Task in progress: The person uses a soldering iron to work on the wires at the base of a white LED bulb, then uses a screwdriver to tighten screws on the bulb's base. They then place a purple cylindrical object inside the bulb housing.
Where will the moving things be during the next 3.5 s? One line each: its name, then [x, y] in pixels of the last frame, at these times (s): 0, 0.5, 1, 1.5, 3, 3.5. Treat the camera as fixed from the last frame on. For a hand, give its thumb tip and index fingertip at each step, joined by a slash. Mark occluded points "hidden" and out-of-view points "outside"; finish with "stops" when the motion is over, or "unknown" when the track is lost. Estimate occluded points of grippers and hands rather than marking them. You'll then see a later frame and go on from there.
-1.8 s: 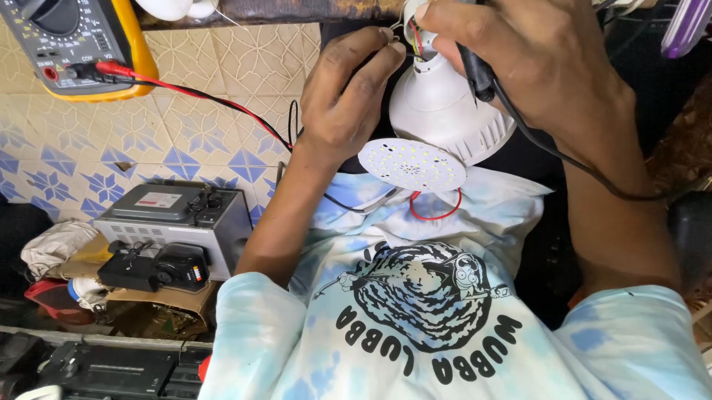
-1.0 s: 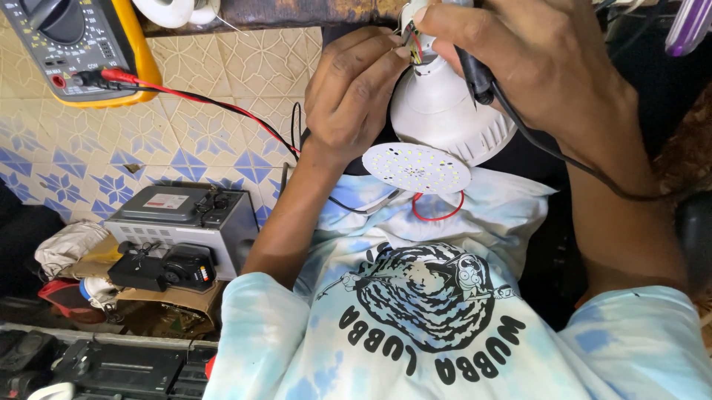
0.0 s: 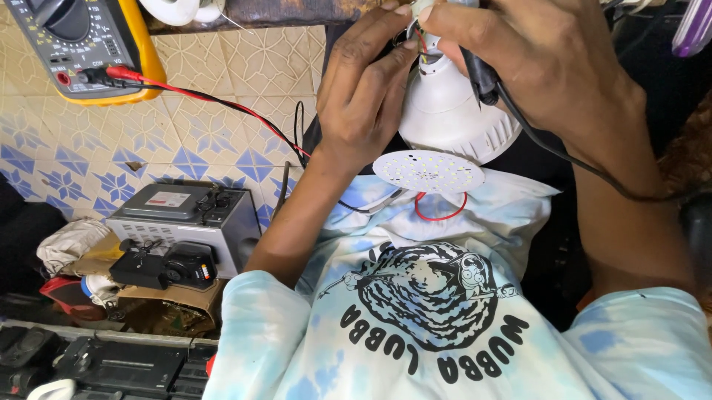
soldering iron: [479, 67] [478, 68] [472, 67] [471, 67] [582, 149] [517, 136]
left hand: [408, 59]/[412, 42] [404, 57]/[408, 41] [400, 55]/[398, 42] [409, 51]/[407, 41] [406, 42]/[407, 36] [409, 43]/[410, 37]
right hand: [441, 19]/[439, 14] [449, 16]/[436, 14] [453, 21]/[430, 22] [449, 21]/[425, 19] [588, 192]/[594, 166] [505, 162]/[515, 143]

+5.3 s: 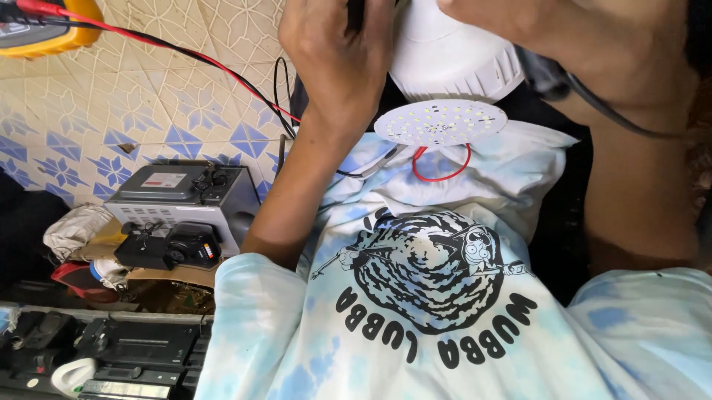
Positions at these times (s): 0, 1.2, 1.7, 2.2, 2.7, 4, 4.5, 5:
soldering iron: hidden hidden hidden [603, 50] [535, 44] [520, 28] [515, 30] [512, 35]
white LED bulb housing: [454, 53] [461, 48] [459, 51] [455, 42] [450, 39] stops
left hand: outside/[349, 22] outside outside outside outside stops

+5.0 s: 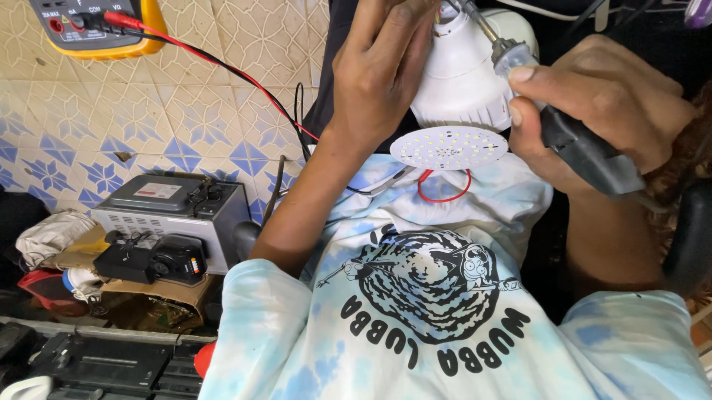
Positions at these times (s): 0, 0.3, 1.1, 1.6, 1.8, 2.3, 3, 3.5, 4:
soldering iron: [525, 78] [524, 78] [522, 77] [529, 68] [540, 76] [524, 65] [570, 104] [625, 91] [628, 64]
left hand: [428, 15]/outside [428, 15]/[433, 1] [427, 17]/outside [428, 13]/outside [428, 15]/outside [428, 15]/outside [427, 13]/outside stops
right hand: [514, 99]/[522, 73] [512, 99]/[523, 74] [510, 101]/[518, 74] [522, 90]/[524, 56] [532, 97]/[535, 65] [520, 85]/[523, 56] [574, 135]/[571, 98] [627, 124]/[639, 94] [602, 106]/[628, 73]

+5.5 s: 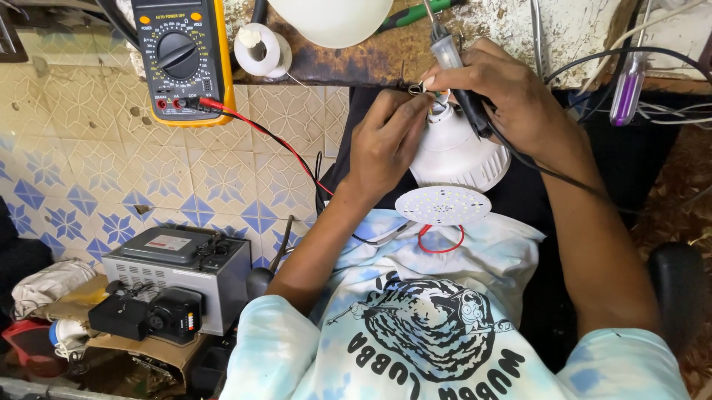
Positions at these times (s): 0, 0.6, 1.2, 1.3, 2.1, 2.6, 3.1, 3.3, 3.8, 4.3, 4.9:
soldering iron: [449, 60] [450, 58] [451, 58] [451, 57] [506, 119] [503, 121] [497, 107] stops
white bulb base cap: [435, 91] [436, 91] [436, 94] [437, 93] [439, 96] [440, 98] [441, 102] stops
left hand: [425, 111]/[428, 95] [421, 108]/[426, 97] [414, 108]/[413, 104] [410, 109]/[405, 106] [435, 115]/[422, 87] [434, 118]/[421, 90] stops
right hand: [451, 94]/[430, 83] [452, 92]/[429, 82] [453, 93]/[430, 81] [450, 94]/[430, 80] [488, 152]/[483, 139] [487, 149]/[482, 138] [491, 141]/[475, 126] stops

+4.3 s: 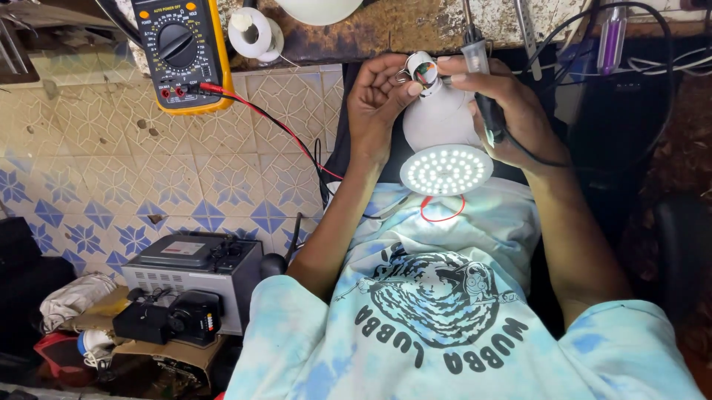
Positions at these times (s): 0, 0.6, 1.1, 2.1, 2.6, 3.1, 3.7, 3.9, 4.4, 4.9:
white LED bulb housing: [441, 120] [441, 119] [441, 120] [457, 111] [460, 109] [464, 106] [454, 120] [452, 122] [453, 122] [442, 146]
white bulb base cap: [422, 68] [422, 69] [422, 69] [430, 58] [435, 58] [436, 59] [433, 66] [431, 72] [436, 78] [454, 93]
left hand: [416, 86]/[401, 61] [417, 87]/[403, 62] [418, 86]/[405, 61] [425, 79]/[412, 46] [426, 80]/[416, 47] [424, 78]/[416, 46] [422, 87]/[414, 56] [428, 101]/[414, 56] [444, 108]/[453, 82] [446, 122]/[462, 102]

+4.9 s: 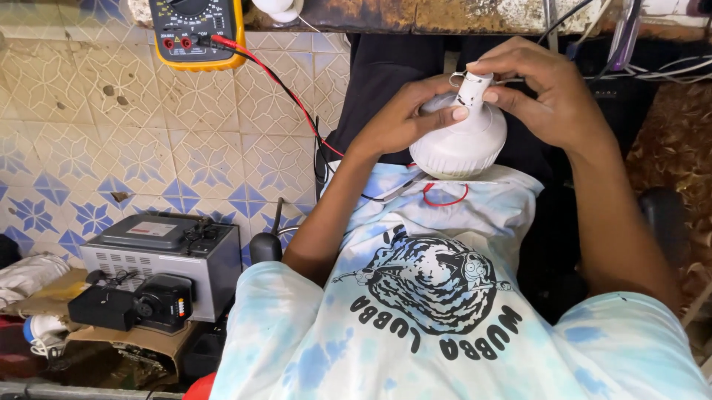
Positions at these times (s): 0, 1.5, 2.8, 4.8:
left hand: [466, 113]/[481, 95] [467, 91]/[471, 93] [472, 110]/[477, 62] [476, 96]/[476, 55]
right hand: [483, 91]/[471, 66] [494, 77]/[484, 58] [483, 87]/[475, 72] unknown

